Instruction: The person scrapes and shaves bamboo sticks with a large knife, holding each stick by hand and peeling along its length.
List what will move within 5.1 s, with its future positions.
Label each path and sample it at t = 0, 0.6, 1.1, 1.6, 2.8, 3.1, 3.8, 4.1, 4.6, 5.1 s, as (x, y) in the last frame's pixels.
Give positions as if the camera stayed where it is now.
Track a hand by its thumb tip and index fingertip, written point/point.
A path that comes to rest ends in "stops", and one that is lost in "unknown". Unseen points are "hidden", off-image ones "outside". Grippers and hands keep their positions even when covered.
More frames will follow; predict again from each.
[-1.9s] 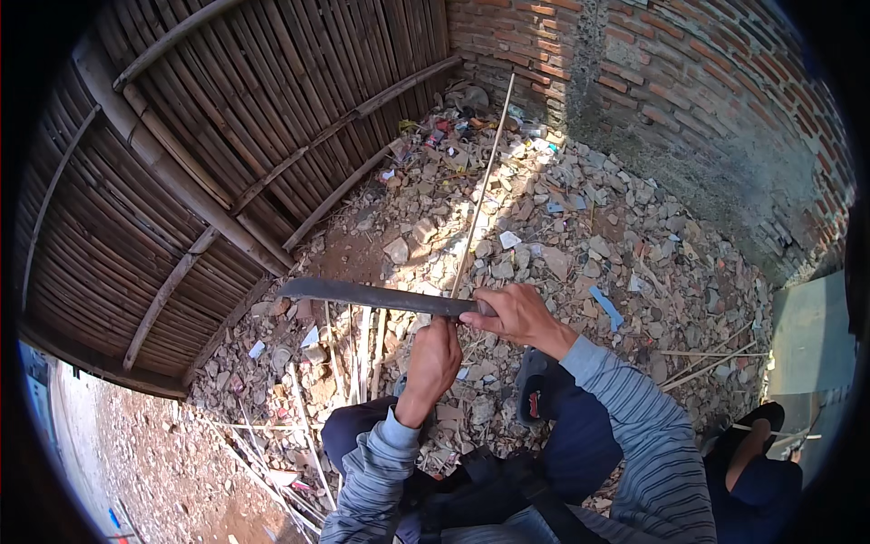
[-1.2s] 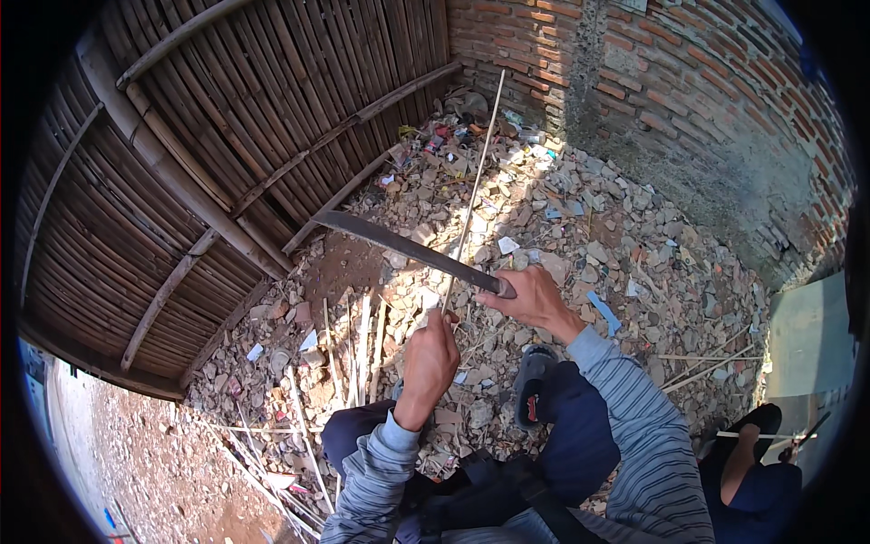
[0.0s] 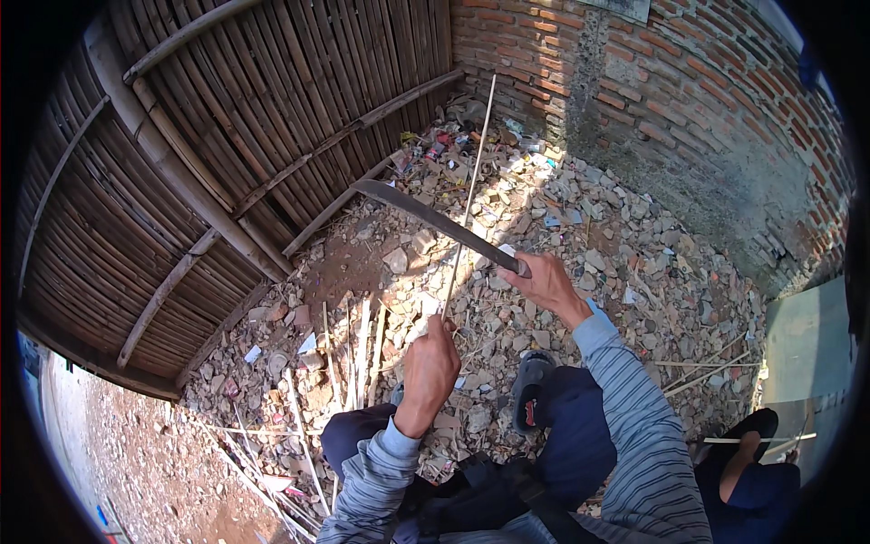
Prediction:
large steel machete: (444, 226) (454, 217) (474, 201) (461, 221) (465, 212) (497, 202) (485, 215) stops
right hand: (499, 273)/(514, 266) (504, 271)/(521, 267) (521, 253)/(532, 259) (515, 269)/(527, 269) (517, 270)/(533, 268) (539, 258)/(549, 259) (535, 266)/(545, 264) (533, 262)/(541, 265) (538, 262)/(544, 258) (531, 265)/(539, 262)

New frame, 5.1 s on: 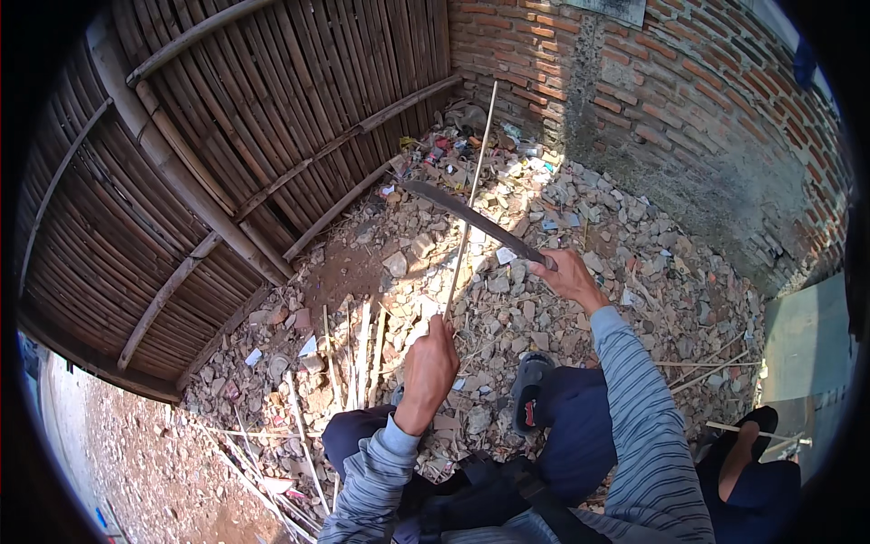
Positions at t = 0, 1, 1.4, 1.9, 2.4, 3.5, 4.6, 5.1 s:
large steel machete: (478, 220) (508, 191) (441, 250) (408, 265) (407, 287) (422, 277) (429, 250) (419, 258)
long thin bamboo strip: (470, 207) (489, 218) (476, 212) (486, 221) (491, 228) (491, 248) (468, 279) (459, 290)
left hand: (450, 328)/(441, 331) (458, 334)/(449, 337) (457, 325)/(448, 330) (460, 332)/(451, 335) (465, 329)/(466, 338) (453, 361)/(445, 363) (420, 417)/(413, 418) (418, 422)/(409, 424)
right hand: (528, 267)/(536, 264) (544, 246)/(552, 252) (499, 293)/(514, 292) (476, 307)/(496, 299) (481, 314)/(498, 303) (494, 307)/(520, 302) (497, 296)/(513, 290) (486, 307)/(510, 302)

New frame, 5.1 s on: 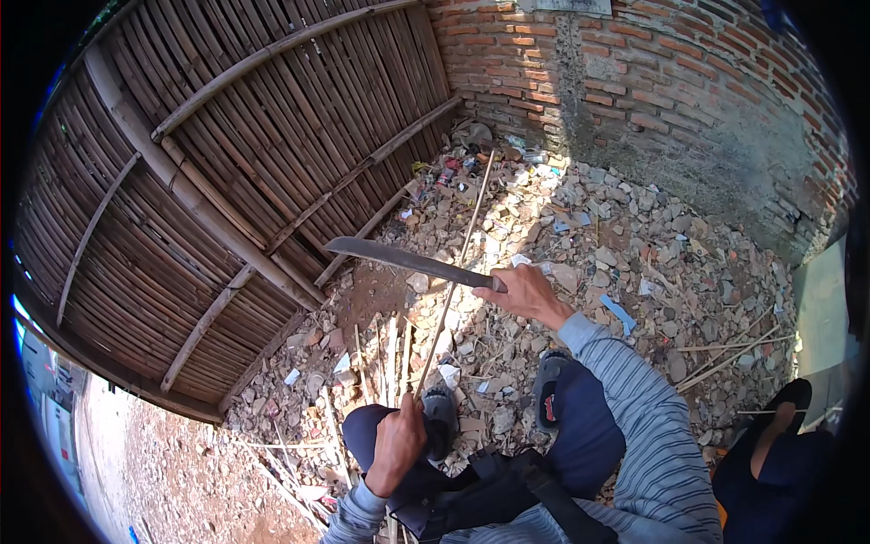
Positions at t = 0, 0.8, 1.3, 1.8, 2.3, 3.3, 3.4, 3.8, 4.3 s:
large steel machete: (415, 262) (436, 242) (469, 199) (487, 162) (517, 152) (473, 299) (473, 299) (469, 272) (458, 269)
long thin bamboo strip: (451, 287) (451, 304) (447, 310) (421, 302) (400, 322) (410, 322) (417, 311) (448, 290) (451, 287)
left hand: (421, 406)/(414, 408) (415, 427)/(409, 430) (408, 438)/(403, 440) (382, 420)/(380, 420) (341, 356)/(341, 344) (394, 325)/(390, 320) (399, 320)/(394, 310) (502, 360)/(496, 347) (480, 353)/(480, 337)
right hand: (475, 299)/(502, 295) (489, 276)/(511, 279) (510, 248)/(532, 263) (528, 229)/(542, 255) (534, 233)/(553, 246) (480, 316)/(492, 333) (477, 317)/(488, 335) (465, 308)/(485, 314) (459, 302)/(476, 304)

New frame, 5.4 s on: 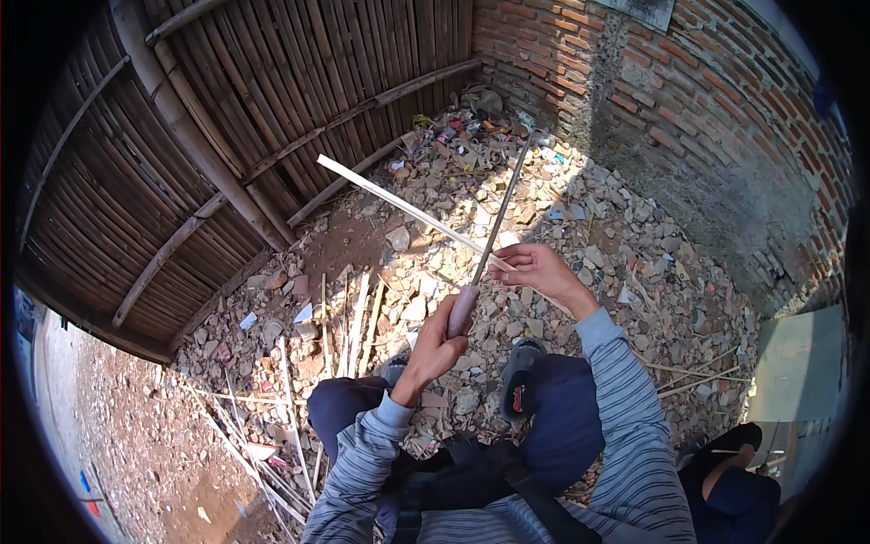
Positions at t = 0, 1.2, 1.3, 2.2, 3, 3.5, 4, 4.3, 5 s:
large steel machete: (493, 234) (498, 234) (500, 232) (502, 230) (473, 208) (464, 203) (484, 217) (445, 209) (558, 265)
long thin bamboo strip: (462, 239) (443, 237) (443, 232) (428, 239) (423, 240) (425, 236) (425, 236) (425, 246) (466, 266)
left hand: (461, 343)/(470, 304) (468, 310)/(460, 309) (471, 313)/(460, 311) (477, 313)/(454, 304) (460, 294)/(435, 292) (457, 292)/(434, 291) (463, 297)/(439, 291) (439, 293)/(421, 293) (475, 343)/(462, 326)
right hand: (502, 276)/(492, 252) (493, 275)/(489, 268) (495, 276)/(492, 271) (495, 277)/(484, 274) (491, 277)/(480, 277) (494, 273)/(482, 270) (493, 272)/(481, 270) (512, 296)/(497, 291) (519, 325)/(500, 316)

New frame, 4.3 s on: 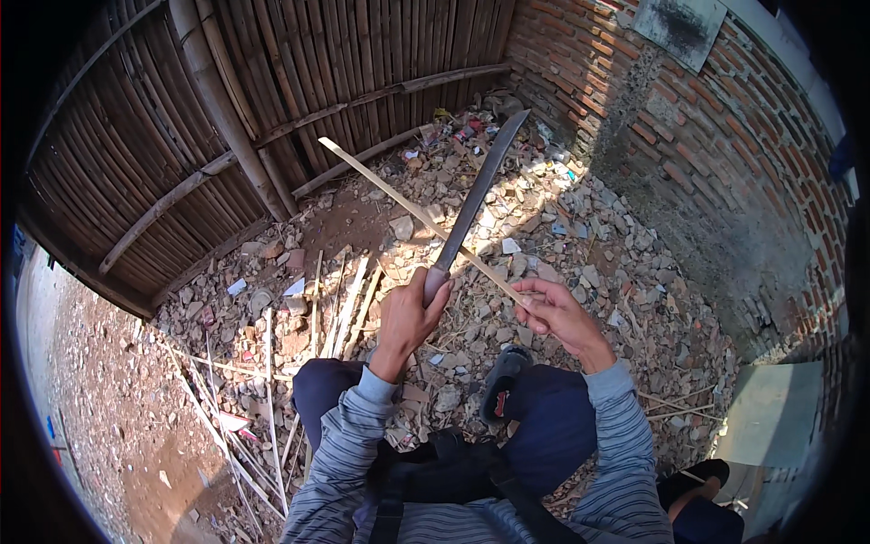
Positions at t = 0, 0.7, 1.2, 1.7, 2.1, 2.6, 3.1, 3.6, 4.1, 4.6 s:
large steel machete: (472, 204) (573, 278) (553, 257) (539, 237) (566, 279) (579, 300) (569, 291) (531, 241) (560, 284) (560, 292)
long thin bamboo strip: (446, 237) (485, 264) (442, 247) (437, 234) (444, 237) (454, 237) (459, 253) (471, 277) (494, 295) (473, 263)
left hand: (452, 286)/(433, 283) (480, 341)/(471, 322) (472, 325)/(466, 318) (460, 322)/(461, 316) (463, 333)/(469, 322) (472, 346)/(479, 332) (467, 335)/(465, 330) (457, 323)/(450, 319) (467, 337)/(464, 328) (464, 336)/(464, 324)
right hand: (524, 300)/(509, 293) (528, 329)/(510, 318) (498, 322)/(481, 325) (503, 328)/(489, 331) (510, 331)/(496, 331) (516, 337)/(506, 337) (519, 346)/(503, 348) (527, 375)/(511, 376) (518, 369)/(500, 358) (517, 355)/(520, 337)

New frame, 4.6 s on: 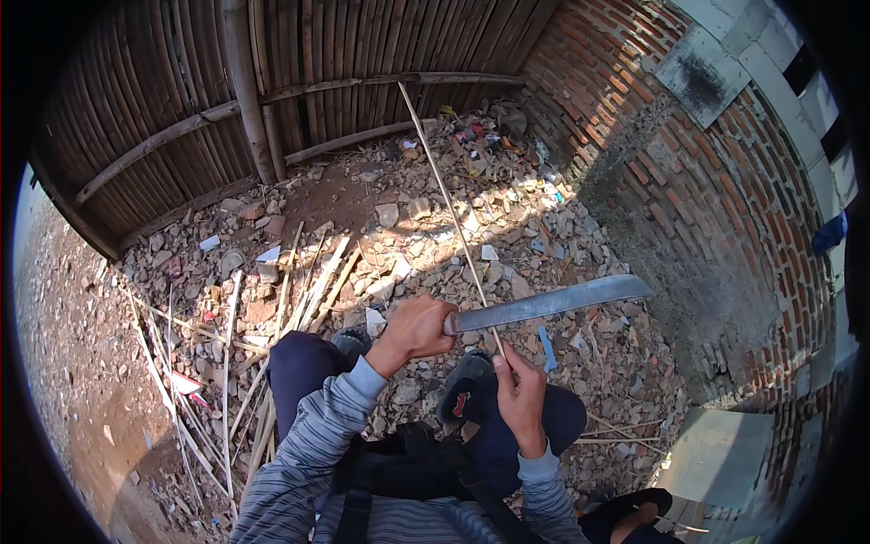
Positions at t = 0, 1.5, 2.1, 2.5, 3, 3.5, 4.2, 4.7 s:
large steel machete: (546, 303) (490, 224) (510, 225) (481, 208) (546, 275) (552, 301) (546, 286) (534, 281)
long thin bamboo strip: (470, 261) (486, 323) (512, 310) (514, 320) (530, 264) (524, 262) (514, 279) (503, 282)
left hand: (447, 331)/(448, 319) (427, 302)/(423, 297) (430, 306)/(423, 303) (423, 294)/(412, 296) (450, 333)/(441, 327) (449, 338)/(452, 325) (445, 331)/(446, 321) (437, 326)/(438, 317)
right hand: (500, 357)/(503, 340) (535, 411)/(536, 391) (567, 421)/(562, 402) (576, 429)/(572, 410) (550, 375)/(524, 365) (536, 333)/(513, 328) (525, 354)/(510, 352) (516, 356)/(503, 354)

